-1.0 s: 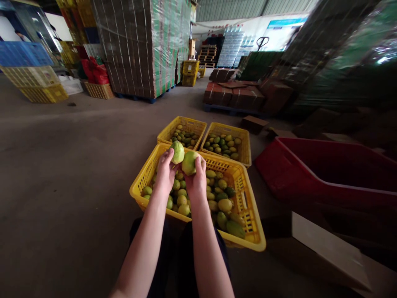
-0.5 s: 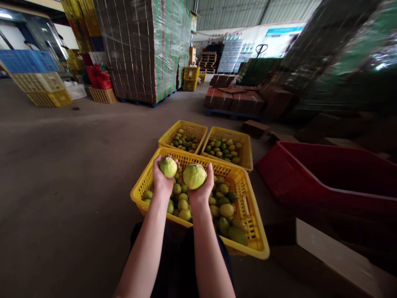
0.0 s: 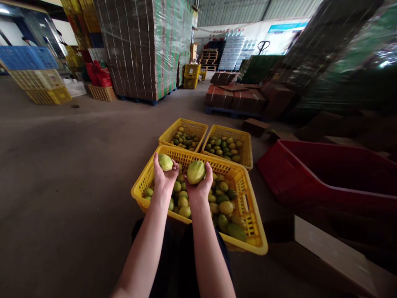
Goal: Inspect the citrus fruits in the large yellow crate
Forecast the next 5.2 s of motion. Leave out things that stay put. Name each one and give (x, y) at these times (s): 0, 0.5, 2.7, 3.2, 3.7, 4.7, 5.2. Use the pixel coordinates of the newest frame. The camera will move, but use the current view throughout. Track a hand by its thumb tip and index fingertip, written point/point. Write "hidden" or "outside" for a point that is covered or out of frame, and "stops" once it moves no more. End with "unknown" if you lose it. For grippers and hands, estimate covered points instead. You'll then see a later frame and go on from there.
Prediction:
small green citrus fruit: (165, 162) (166, 160) (178, 169) (182, 167) (179, 165) (176, 163) (180, 164)
left hand: (156, 152)/(164, 156) (158, 158)/(166, 152) (170, 155)/(177, 163) (177, 152)/(188, 162) unknown
right hand: (206, 161)/(200, 163) (202, 170)/(198, 165) unknown

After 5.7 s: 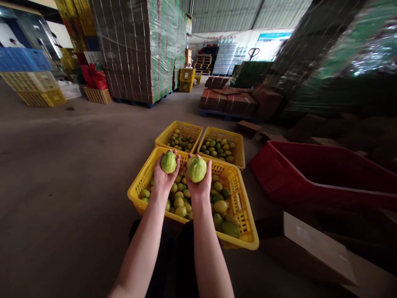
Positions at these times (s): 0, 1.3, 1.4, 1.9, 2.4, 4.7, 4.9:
small green citrus fruit: (169, 162) (166, 261) (173, 196) hidden hidden hidden hidden
large green citrus fruit: (197, 169) (228, 183) (234, 185) (228, 225) outside hidden hidden
left hand: (164, 154)/(169, 147) (176, 201)/(180, 204) (164, 159)/(172, 160) (155, 254)/(160, 249) outside (149, 201)/(147, 199) (149, 201)/(148, 197)
right hand: (208, 158)/(196, 156) (239, 175)/(233, 174) (245, 178)/(238, 176) (235, 210)/(227, 208) outside (189, 200)/(194, 192) (195, 186)/(197, 182)

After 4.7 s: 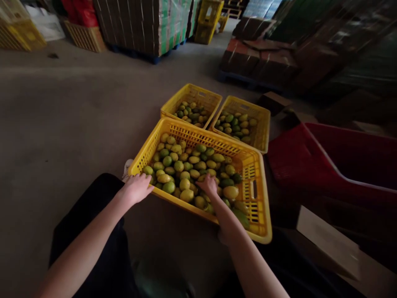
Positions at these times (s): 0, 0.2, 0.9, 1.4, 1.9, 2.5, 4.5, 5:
large wrinkled yellow-green citrus fruit: hidden (210, 170) (280, 198) (248, 198) (230, 195) (241, 201) (223, 209) (232, 208)
small yellow citrus fruit: hidden hidden hidden (193, 160) (205, 188) (200, 193) (194, 193) (192, 184)
left hand: (153, 184)/(150, 180) (153, 185)/(151, 178) (167, 188)/(169, 180) (197, 166)/(190, 153) (216, 208)/(210, 177) (208, 213)/(206, 179) (198, 182)/(198, 184) (195, 171)/(199, 168)
right hand: (195, 181)/(203, 173) (208, 170)/(210, 165) (293, 180)/(277, 175) (263, 182)/(248, 183) (221, 208)/(231, 176) (228, 212)/(245, 189) (236, 198)/(220, 191) (236, 198)/(227, 190)

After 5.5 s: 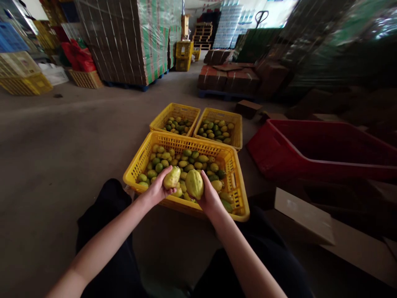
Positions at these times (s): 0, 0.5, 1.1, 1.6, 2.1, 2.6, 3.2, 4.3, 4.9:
large wrinkled yellow-green citrus fruit: (195, 184) (195, 185) (196, 185) (194, 184) (199, 188) (198, 190) (197, 189) (186, 188) (188, 188)
small yellow citrus fruit: (172, 177) (169, 179) (174, 178) (172, 175) (180, 185) (179, 188) (178, 187) (172, 183) (173, 181)
left hand: (170, 166)/(177, 174) (167, 170)/(177, 169) (179, 172)/(179, 174) (176, 173)/(175, 170) (187, 197)/(187, 179) (186, 203)/(186, 182) (185, 201)/(186, 181) (174, 169)/(177, 178) (168, 170)/(176, 190)
right hand: (198, 169)/(194, 177) (199, 169)/(192, 175) (198, 168)/(191, 176) (196, 169)/(191, 175) (203, 170)/(200, 174) (201, 177)/(195, 182) (196, 180)/(192, 181) (187, 177)/(184, 177) (190, 179)/(181, 184)

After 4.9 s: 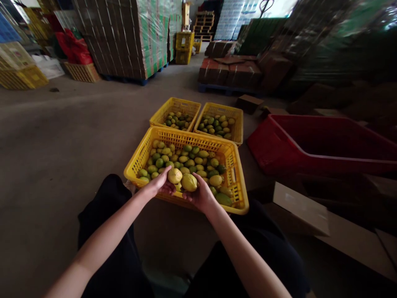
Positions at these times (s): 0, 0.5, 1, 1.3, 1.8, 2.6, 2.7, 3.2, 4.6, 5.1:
large wrinkled yellow-green citrus fruit: (189, 182) (190, 180) (191, 179) (191, 179) (194, 170) (184, 174) (186, 175) (192, 178) (190, 175) (195, 171)
small yellow citrus fruit: (175, 175) (175, 174) (176, 177) (176, 177) (176, 166) (169, 170) (171, 171) (166, 171) (164, 168) (171, 161)
left hand: (169, 165)/(177, 184) (171, 164)/(179, 181) (175, 166)/(182, 180) (179, 166)/(178, 173) (171, 160)/(177, 157) (172, 159)/(173, 162) (174, 161)/(172, 164) (164, 161)/(171, 163) (161, 159)/(174, 163) (176, 165)/(169, 155)
right hand: (191, 174)/(183, 179) (194, 172)/(184, 179) (193, 169)/(192, 175) (189, 172)/(196, 174) (186, 176)/(195, 161) (186, 174)/(190, 169) (191, 172)/(190, 170) (195, 168)/(191, 169) (183, 177)/(188, 170) (184, 177)/(195, 164)

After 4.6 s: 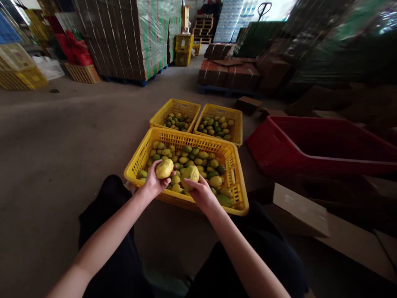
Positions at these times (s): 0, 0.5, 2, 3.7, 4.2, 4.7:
large wrinkled yellow-green citrus fruit: (190, 176) (195, 172) (191, 181) (202, 191) hidden hidden
small yellow citrus fruit: (164, 169) (172, 162) (172, 173) hidden hidden hidden
left hand: (162, 160)/(175, 164) (176, 166)/(170, 156) (171, 162)/(177, 167) (164, 185)/(160, 187) (153, 192)/(151, 189) unknown
right hand: (184, 178)/(188, 171) (184, 178)/(196, 166) (191, 168)/(187, 173) (199, 179)/(195, 182) unknown

